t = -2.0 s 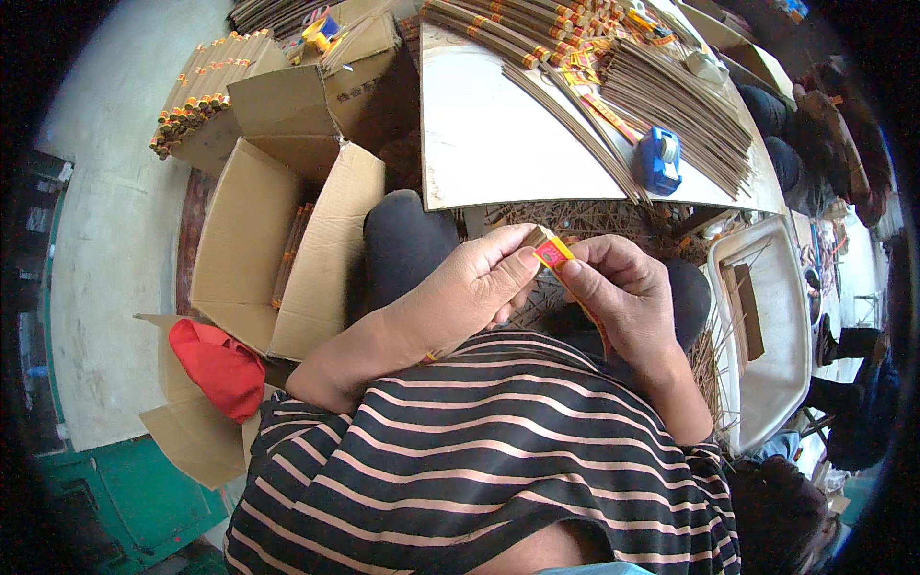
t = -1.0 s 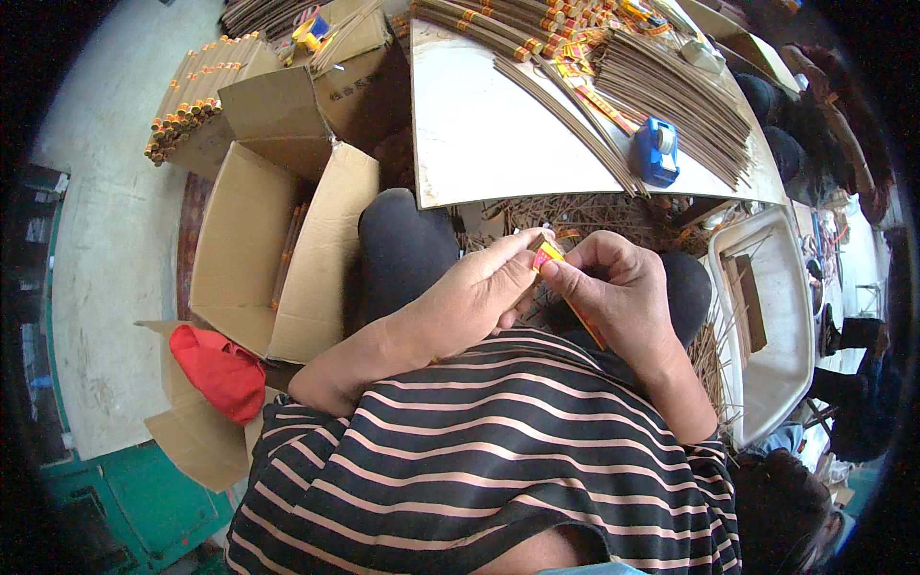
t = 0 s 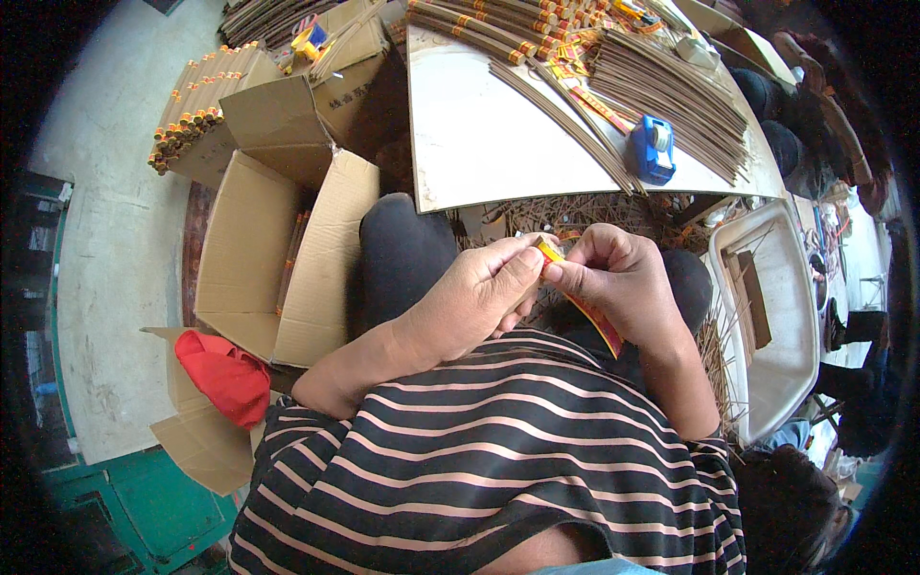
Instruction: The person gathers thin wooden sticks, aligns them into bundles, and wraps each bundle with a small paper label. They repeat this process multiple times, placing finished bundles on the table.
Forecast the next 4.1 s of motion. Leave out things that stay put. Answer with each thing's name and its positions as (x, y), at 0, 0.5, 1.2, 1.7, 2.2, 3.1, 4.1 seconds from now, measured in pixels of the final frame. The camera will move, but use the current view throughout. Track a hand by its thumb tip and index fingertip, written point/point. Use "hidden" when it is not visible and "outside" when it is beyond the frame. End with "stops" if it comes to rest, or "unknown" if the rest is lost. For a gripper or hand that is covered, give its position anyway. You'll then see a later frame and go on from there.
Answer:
labeled bundle of wooden sticks: (486, 305) (502, 301) (525, 325) (526, 334) (522, 332) (518, 334) (503, 319)
red and yellow paper label: (552, 254) (557, 250) (581, 283) (579, 285) (578, 282) (579, 303) (559, 256)
left hand: (535, 254)/(553, 246) (549, 259)/(546, 235) (571, 288)/(558, 225) (579, 290)/(561, 238) (574, 290)/(563, 243) (561, 274)/(580, 259) (546, 249)/(560, 271)
right hand: (548, 270)/(571, 276) (556, 271)/(566, 268) (575, 303)/(561, 279) (582, 307)/(571, 281) (581, 306)/(571, 281) (604, 335)/(586, 307) (559, 278)/(570, 269)

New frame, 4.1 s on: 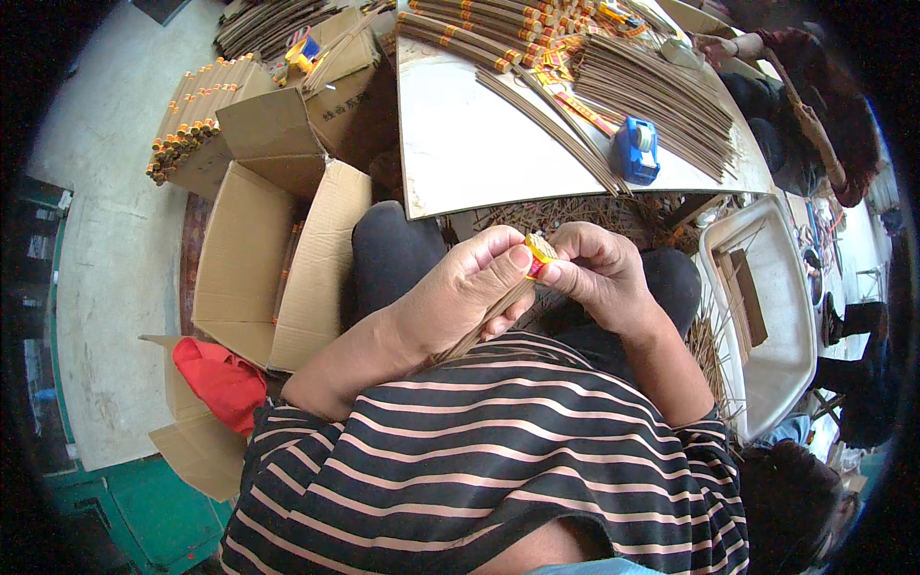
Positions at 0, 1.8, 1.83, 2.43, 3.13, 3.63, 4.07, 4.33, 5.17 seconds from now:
labeled bundle of wooden sticks: (486, 316) (499, 285) (502, 279) (572, 172) (579, 170) (576, 169) (546, 174) (518, 227) (502, 280)
red and yellow paper label: (539, 254) (556, 220) (562, 213) (644, 98) (643, 105) (642, 107) (645, 105) (629, 143) (615, 180)
left hand: (525, 246)/(541, 269) (550, 211)/(557, 233) (556, 205)/(561, 228) (641, 92)/(643, 112) (645, 102)/(646, 119) (644, 102)/(645, 119) (638, 98)/(643, 121) (614, 132)/(624, 160) (604, 183)/(616, 197)
right hand: (540, 276)/(552, 267) (711, 219)/(706, 216) (709, 218)/(704, 216) (639, 162)/(640, 171) (650, 184)/(648, 189) (639, 188)/(639, 197) (682, 166)/(678, 174) (649, 169)/(645, 178) (616, 200)/(625, 210)

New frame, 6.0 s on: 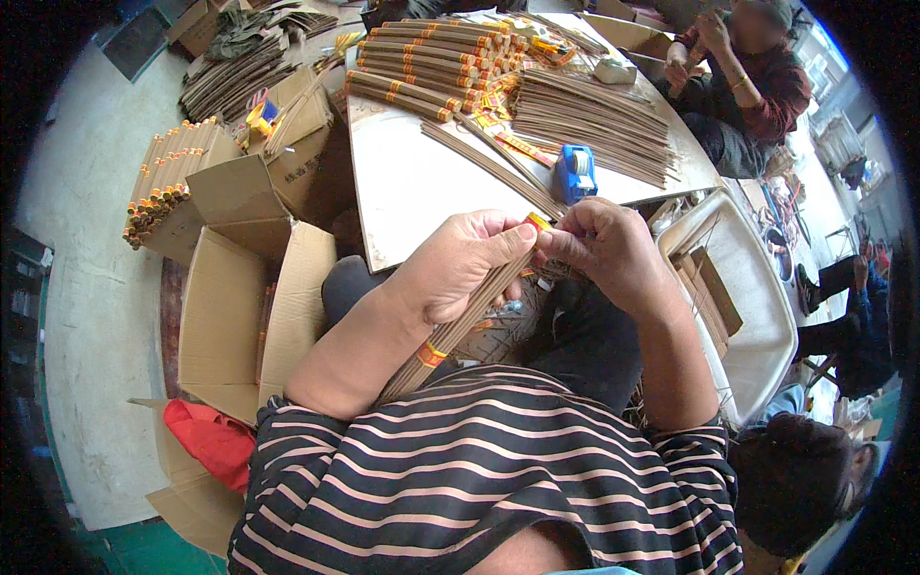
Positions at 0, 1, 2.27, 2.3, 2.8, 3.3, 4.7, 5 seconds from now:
labeled bundle of wooden sticks: (457, 328) (467, 320) (472, 319) (473, 319) (466, 314) (383, 154) (264, 334) (267, 334)
red and yellow paper label: (538, 223) (534, 232) (537, 232) (538, 231) (530, 227) (350, 71) (268, 295) (271, 292)
left hand: (525, 226)/(540, 237) (507, 219)/(541, 238) (511, 224)/(537, 235) (509, 223)/(536, 236) (502, 200)/(540, 235) (400, 95)/(386, 103) (281, 332)/(277, 325) (273, 334)/(274, 329)
right hand: (540, 241)/(563, 239) (543, 254)/(541, 229) (551, 231)/(534, 222) (542, 243)/(532, 223) (542, 225)/(529, 213) (575, 209)/(564, 213) (521, 212)/(527, 218) (536, 204)/(535, 210)

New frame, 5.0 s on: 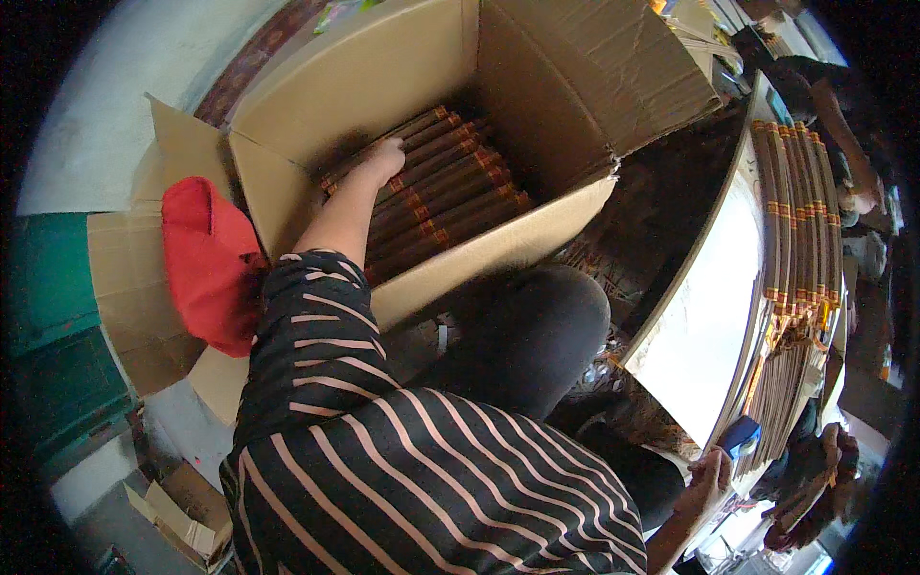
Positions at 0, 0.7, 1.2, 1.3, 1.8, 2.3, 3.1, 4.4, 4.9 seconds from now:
bunch of unlabeled wooden sticks: hidden hidden (793, 373) (793, 371) (793, 369) (792, 378) (765, 434) (800, 364) (754, 417)
left hand: (394, 154)/(399, 147) (765, 323)/(774, 314) (734, 359)/(738, 360) (731, 355)/(735, 356) (728, 355)/(731, 357) (726, 354)/(729, 357) (787, 443)/(792, 406) (827, 415)/(833, 397) (827, 356)/(819, 348)
right hand: (719, 454)/(713, 448) (737, 469)/(738, 464) (779, 412)/(795, 403) (778, 407)/(792, 399) (778, 407)/(785, 403) (781, 408)/(788, 405) (730, 471)/(726, 460) (733, 351)/(740, 338) (707, 457)/(700, 437)

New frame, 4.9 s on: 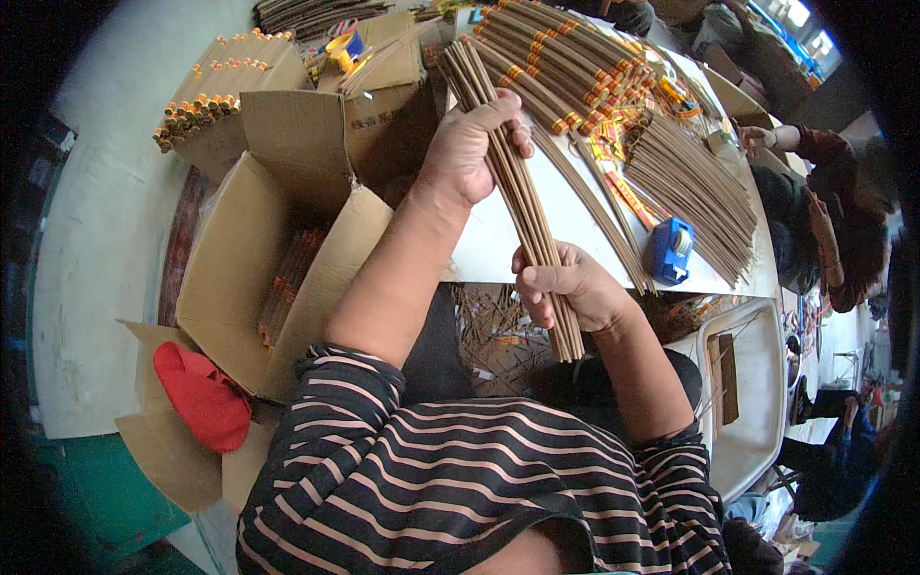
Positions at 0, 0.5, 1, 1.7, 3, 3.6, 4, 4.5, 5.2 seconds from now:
bunch of unlabeled wooden sticks: (522, 204) (509, 216) (507, 217) (510, 217) (515, 217) (502, 224) (507, 219) stops
left hand: (510, 95)/(513, 102) (509, 147)/(509, 152) (491, 143)/(512, 140) (500, 159)/(510, 142) (487, 150)/(528, 143) (499, 141)/(495, 158) (515, 151)/(508, 165) (497, 143)/(495, 166) (515, 151)/(508, 169)
right hand: (525, 273)/(516, 268) (514, 288)/(520, 278) (533, 267)/(512, 278) (529, 276)/(518, 275) (544, 266)/(516, 274) (509, 295)/(515, 292) (509, 283)/(518, 283) (509, 299)/(514, 302) (508, 284)/(518, 283)

